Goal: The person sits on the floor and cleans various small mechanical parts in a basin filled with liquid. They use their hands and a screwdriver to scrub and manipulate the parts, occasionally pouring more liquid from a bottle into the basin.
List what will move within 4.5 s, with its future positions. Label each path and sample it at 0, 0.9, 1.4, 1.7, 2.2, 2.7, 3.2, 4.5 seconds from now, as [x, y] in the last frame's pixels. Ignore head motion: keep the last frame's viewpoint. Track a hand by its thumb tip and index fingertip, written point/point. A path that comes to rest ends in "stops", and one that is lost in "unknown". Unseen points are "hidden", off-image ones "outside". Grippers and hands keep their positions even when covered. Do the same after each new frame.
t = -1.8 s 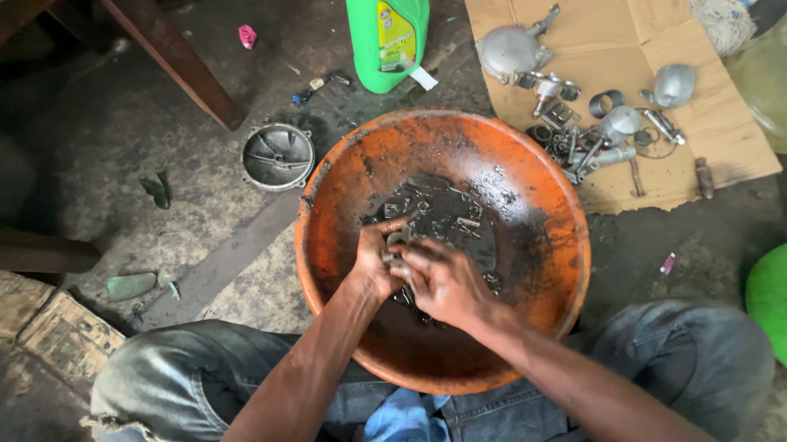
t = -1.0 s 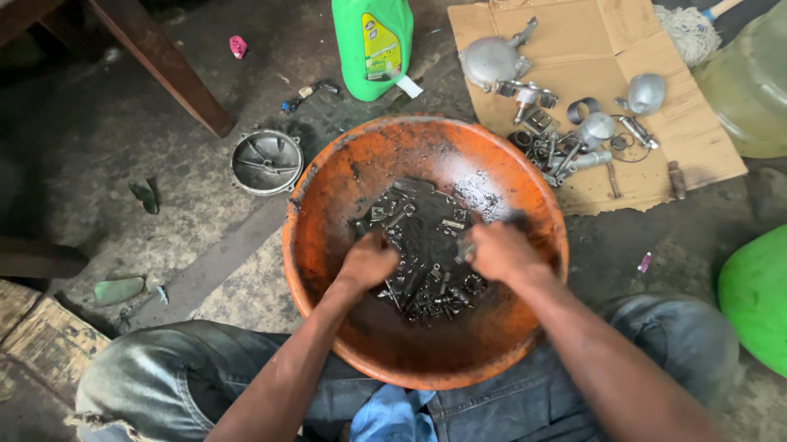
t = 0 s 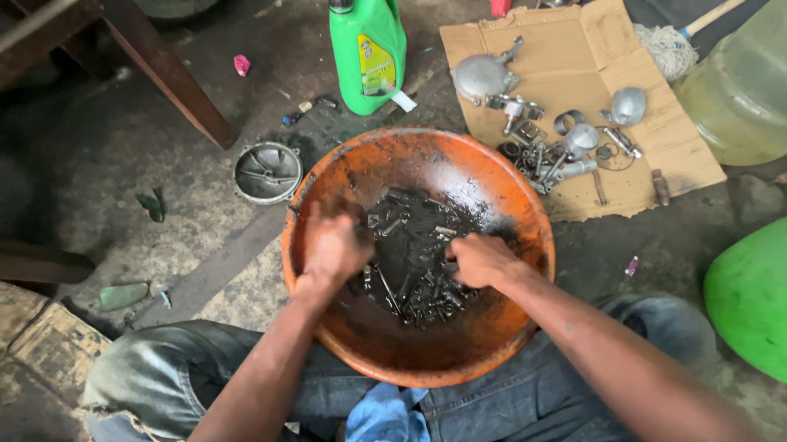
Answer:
round domed metal engine cover: [267, 173] [273, 175] [275, 128] [378, 183] [391, 237] [372, 230] [391, 251] [389, 251]
small grey scrubbing pad: [450, 265] [452, 254] [450, 253] [453, 254] [446, 258] [430, 234] hidden [399, 231]
left hand: [369, 232]/[358, 207] [274, 196]/[269, 202] [266, 158]/[257, 153] [365, 227]/[361, 173] [361, 214]/[411, 222] [331, 193]/[395, 203] [382, 206]/[420, 229] [377, 212]/[402, 234]
right hand: [457, 274]/[449, 254] [451, 267]/[454, 249] [458, 262]/[453, 241] [459, 263]/[461, 250] [450, 270]/[463, 262] [426, 248]/[422, 228] [406, 260]/[376, 254] [416, 246]/[389, 230]

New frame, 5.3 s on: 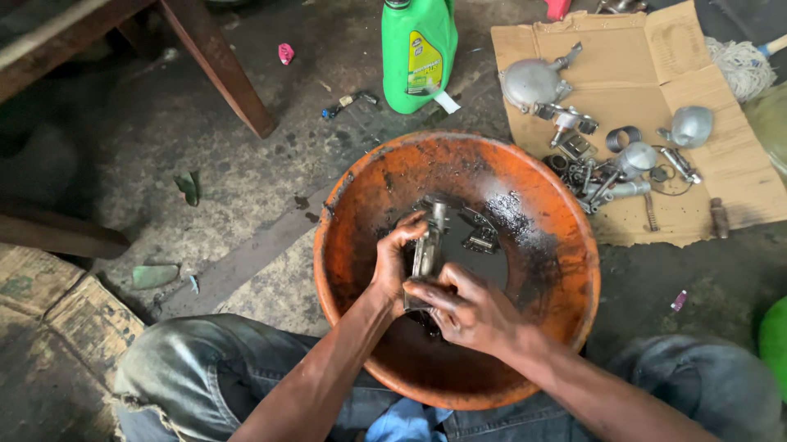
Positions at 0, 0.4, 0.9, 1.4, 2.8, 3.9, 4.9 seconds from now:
round domed metal engine cover: [425, 255] [418, 244] [410, 239] [413, 238] [401, 228] stops
small grey scrubbing pad: [417, 300] [419, 299] [426, 281] [420, 276] [421, 262] [423, 269] [467, 257]
left hand: [415, 227]/[427, 214] [403, 213]/[421, 202] [394, 206]/[412, 198] [385, 198]/[423, 205] [340, 205]/[407, 193] [333, 209]/[392, 191] [349, 191]/[407, 191]
right hand: [431, 288]/[405, 273] [440, 299]/[408, 290] [454, 284]/[418, 274] [451, 275]/[422, 267] [428, 267]/[422, 258] [441, 275]/[422, 255] [483, 277]/[468, 252]

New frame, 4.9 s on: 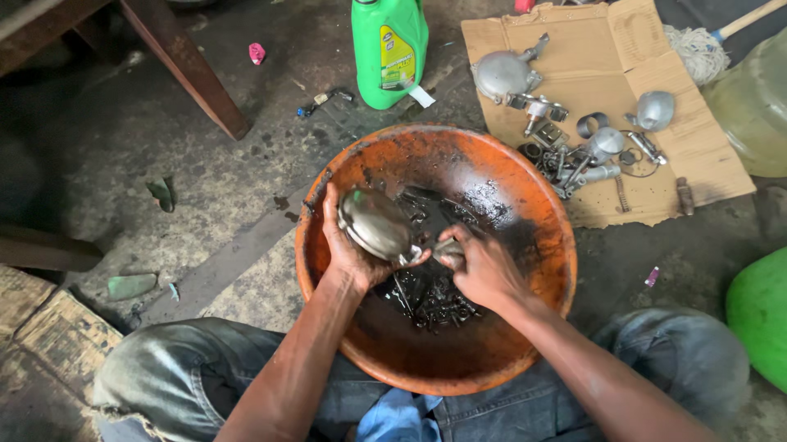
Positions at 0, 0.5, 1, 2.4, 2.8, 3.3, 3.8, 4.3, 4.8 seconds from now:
round domed metal engine cover: [375, 225] [386, 232] [381, 234] [384, 223] [372, 235] [393, 234] stops
small grey scrubbing pad: [448, 249] [405, 267] [407, 271] [433, 248] [408, 250] [463, 231] [459, 247] [414, 267] [411, 270]
left hand: [326, 189]/[385, 188] [359, 202]/[392, 207] [356, 197]/[396, 203] [370, 211]/[378, 194] [337, 210]/[366, 207] [349, 195]/[415, 202] [323, 195]/[402, 193] [333, 198]/[389, 193] [345, 199]/[393, 193]
right hand: [464, 268]/[448, 244] [427, 273]/[395, 258] [428, 280]/[397, 266] [426, 247]/[430, 250] [416, 266]/[428, 258] [458, 240]/[472, 236] [469, 253]/[457, 239] [448, 265]/[419, 253] [447, 268]/[413, 249]

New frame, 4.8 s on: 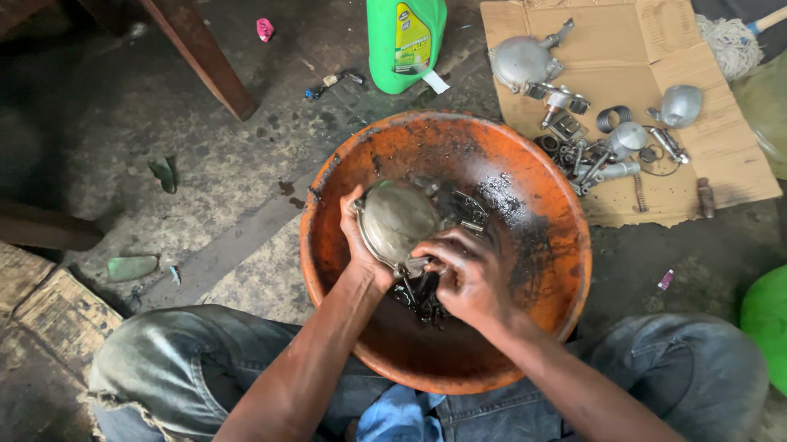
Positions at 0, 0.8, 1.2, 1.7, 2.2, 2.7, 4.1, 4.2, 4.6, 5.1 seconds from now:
round domed metal engine cover: [397, 225] [392, 218] [393, 215] [408, 231] [408, 237] [412, 242] [419, 251] [429, 242] [426, 236] [402, 219]
small grey scrubbing pad: [421, 263] [443, 227] [426, 246] [426, 242] hidden hidden [470, 212] [495, 220] [474, 252] [424, 252]
left hand: [354, 185]/[403, 181] [333, 184]/[409, 185] [351, 185]/[407, 185] [378, 201]/[428, 211] [392, 203]/[442, 211] [390, 201]/[439, 211] [389, 190]/[456, 226] [384, 184]/[464, 227] [400, 209]/[438, 216] [403, 217]/[397, 170]
right hand: [458, 262]/[424, 241] [443, 240]/[442, 222] [428, 262]/[416, 238] [442, 258]/[422, 237] [445, 251]/[416, 239] [461, 260]/[430, 245] [482, 218]/[470, 203] [500, 231]/[492, 212] [492, 258]/[491, 246] [450, 252]/[416, 241]

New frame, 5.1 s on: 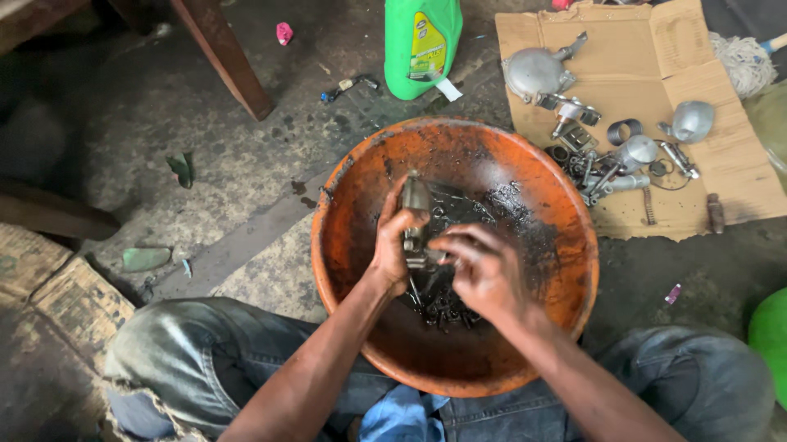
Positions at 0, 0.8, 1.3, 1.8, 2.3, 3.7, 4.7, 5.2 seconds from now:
round domed metal engine cover: [416, 221] [424, 232] [427, 255] [423, 242] [418, 236] [411, 237] [406, 225] [410, 221]
small grey scrubbing pad: [438, 254] [436, 255] [453, 241] [473, 230] [453, 237] [425, 275] [428, 266] [448, 224]
left hand: [418, 219]/[412, 172] [424, 220]/[421, 187] [426, 220]/[420, 202] [414, 198]/[439, 210] [393, 173]/[427, 206] [396, 186]/[416, 199] [361, 172]/[422, 195] [393, 195]/[428, 206]
right hand: [463, 255]/[430, 243] [467, 257]/[442, 241] [481, 246]/[453, 230] [478, 233]/[465, 216] [480, 244]/[453, 225] [461, 271]/[435, 262] [454, 265]/[423, 255] [462, 230]/[447, 216]

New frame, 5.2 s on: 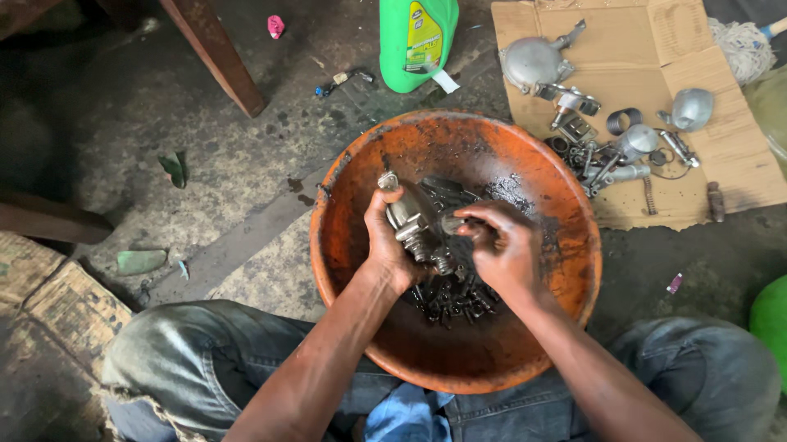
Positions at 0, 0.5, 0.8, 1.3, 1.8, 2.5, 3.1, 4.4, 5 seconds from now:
round domed metal engine cover: [413, 221] [410, 216] [408, 221] [435, 235] [427, 233] [427, 233] [419, 228] [434, 241] [385, 195]
small grey scrubbing pad: [453, 223] [428, 258] [435, 259] [451, 238] [456, 236] [484, 230] [481, 235] [449, 224] [460, 234]
left hand: [396, 195]/[431, 206] [397, 191]/[428, 199] [385, 182]/[429, 193] [409, 194]/[460, 209] [405, 191]/[446, 211] [405, 184]/[449, 205] [382, 185]/[449, 215] [411, 188]/[434, 211] [435, 196]/[342, 175]
right hand: [467, 229]/[452, 216] [463, 250]/[439, 239] [468, 259]/[437, 246] [483, 239]/[450, 225] [492, 240]/[461, 224] [503, 240]/[489, 221] [489, 241]/[469, 224] [466, 229]/[466, 212] [463, 244]/[466, 218]

